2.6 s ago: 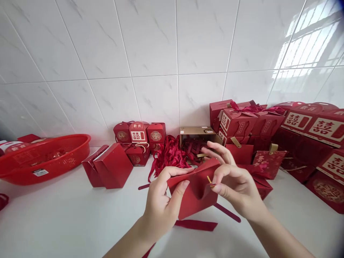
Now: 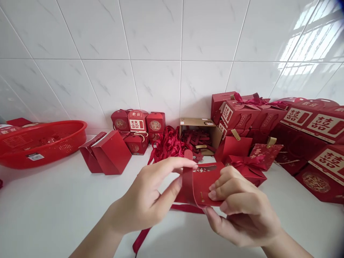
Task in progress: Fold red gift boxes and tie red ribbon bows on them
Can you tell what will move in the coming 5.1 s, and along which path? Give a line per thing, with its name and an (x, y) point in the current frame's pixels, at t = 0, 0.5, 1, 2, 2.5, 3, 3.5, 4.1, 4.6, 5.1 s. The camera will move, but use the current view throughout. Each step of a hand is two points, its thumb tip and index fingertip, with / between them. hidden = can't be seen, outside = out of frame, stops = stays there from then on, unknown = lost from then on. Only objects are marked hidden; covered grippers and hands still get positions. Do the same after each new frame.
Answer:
red folded gift box: (207, 183) (209, 180) (206, 179) (207, 202) (206, 203) (178, 152) (208, 157) (297, 117) (274, 128) (262, 136)
dark red handle strap: (187, 183) (186, 186) (193, 200) (192, 174) (194, 180) (108, 149) (166, 152) hidden hidden hidden
small brass fastener: (202, 196) (203, 189) hidden hidden hidden (140, 143) hidden hidden hidden hidden
left hand: (180, 178)/(198, 170) (192, 178)/(204, 177) (191, 191)/(212, 197) (190, 170)/(197, 168) (194, 183)/(205, 173) (145, 144)/(137, 133) (183, 158)/(185, 157) (197, 169)/(191, 153) (192, 172)/(194, 156) (193, 174)/(195, 159)
right hand: (211, 204)/(220, 217) (210, 196)/(220, 202) (213, 196)/(218, 193) (203, 181)/(204, 178) (208, 186)/(211, 182) (210, 189)/(206, 143) (238, 174)/(235, 147) (309, 120)/(305, 96) (286, 131)/(277, 112) (268, 143)/(258, 127)

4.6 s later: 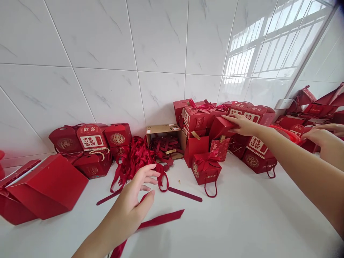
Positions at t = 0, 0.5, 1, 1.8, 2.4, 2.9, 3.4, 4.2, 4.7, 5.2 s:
red folded gift box: (222, 128) (217, 135) (216, 137) (221, 138) stops
red gift box with ribbon bow: (206, 169) (206, 169) (206, 169) (207, 167) (212, 173) (211, 177) stops
long red ribbon: (148, 224) (148, 224) (148, 224) (148, 224) (148, 224) (144, 232) (141, 237) (158, 207) (178, 232) (178, 232)
left hand: (153, 186)/(156, 168) (155, 187)/(158, 170) (156, 190)/(161, 172) (192, 160)/(190, 156) (196, 167)/(194, 163) (187, 166)/(186, 161) (139, 236)/(140, 245) (128, 230)/(126, 240) (142, 184)/(138, 181) (142, 184)/(139, 182)
right hand: (229, 129)/(221, 116) (221, 140)/(213, 128) (218, 133)/(213, 132) (210, 171)/(213, 156) (216, 178)/(217, 162) (226, 177)/(232, 160) outside (188, 153)/(188, 163) (190, 196)/(186, 190) (176, 186)/(178, 181)

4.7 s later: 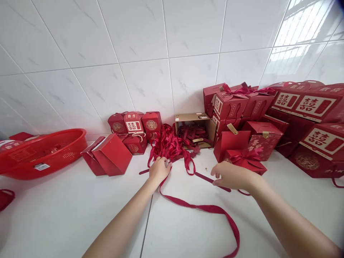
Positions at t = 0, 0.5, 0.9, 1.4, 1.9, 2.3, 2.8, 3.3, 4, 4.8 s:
dark red handle strap: hidden (174, 159) (175, 159) (175, 158) (171, 150) (174, 160) (183, 153) (193, 142) (199, 154) (210, 143)
small brass fastener: (206, 168) (207, 168) (207, 167) (205, 167) (199, 153) (203, 153) hidden hidden (200, 173) hidden
left hand: (170, 163)/(167, 160) (171, 164)/(168, 161) (170, 164)/(169, 161) (170, 164)/(169, 162) (161, 148)/(164, 148) (161, 147)/(161, 146) (167, 149)/(166, 149) (179, 156)/(178, 152) (190, 168)/(195, 175) (111, 148)/(99, 143)
right hand: (217, 181)/(212, 175) (202, 170)/(203, 166) (205, 167)/(207, 166) (201, 167)/(204, 167) (199, 155)/(201, 156) (203, 154)/(204, 154) (194, 160)/(192, 165) (199, 161)/(199, 163) (198, 173)/(198, 173) (208, 158)/(208, 160)

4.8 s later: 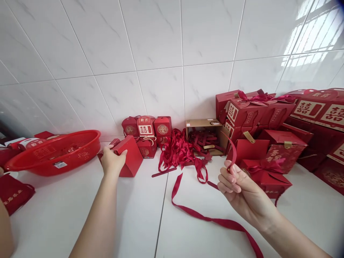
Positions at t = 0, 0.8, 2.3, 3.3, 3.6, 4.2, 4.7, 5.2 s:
dark red handle strap: (234, 150) (235, 221) (190, 167) (197, 195) (204, 206) (219, 226) (224, 225) (224, 217)
red folded gift box: (129, 156) (218, 185) (210, 200) (219, 199) (224, 194) (231, 194) (231, 182) (234, 180)
left hand: (125, 150)/(115, 145) (207, 173)/(208, 172) unknown
right hand: (230, 166)/(230, 168) (231, 184)/(225, 189) (216, 209)/(228, 208) (220, 211)/(232, 215) (224, 211)/(234, 214) (230, 209)/(239, 214) (237, 208)/(243, 218) (238, 202)/(240, 217)

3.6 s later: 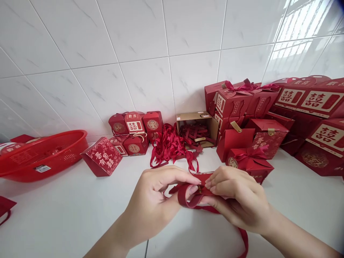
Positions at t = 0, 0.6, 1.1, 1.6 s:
dark red handle strap: (184, 196) (196, 215) (201, 213) (202, 206)
red folded gift box: (202, 183) (207, 183) (206, 171) (209, 169)
left hand: (192, 187)/(204, 186) (190, 200)/(216, 201) (190, 200)/(216, 197) (191, 203)/(211, 179)
right hand: (203, 199)/(213, 201) (208, 197)/(216, 201) (214, 195)/(220, 204) (217, 190)/(217, 203)

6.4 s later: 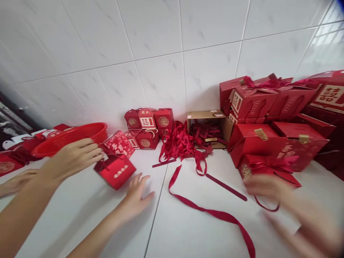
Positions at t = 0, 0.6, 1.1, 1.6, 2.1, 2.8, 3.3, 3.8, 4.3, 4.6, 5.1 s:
long red ribbon: (210, 211) (202, 207) (214, 220) (237, 243) outside (203, 213) (174, 203) (209, 215) (167, 224) (167, 232) (172, 228)
red gift box with rope handles: (115, 171) (121, 159) (145, 174) (182, 221) (185, 220) (184, 223) (177, 227) (179, 219) (184, 230) (185, 231) (187, 229)
left hand: (153, 189)/(151, 177) (128, 163)/(115, 158) (140, 173)/(138, 159) (169, 215)/(177, 178) outside/(185, 231) (176, 212)/(185, 212) (170, 196)/(173, 204) (165, 223)/(166, 217) (155, 220)/(152, 210) (158, 223)/(154, 212) (160, 222)/(154, 209)
right hand: (271, 205)/(254, 177) (238, 241)/(222, 225) unknown

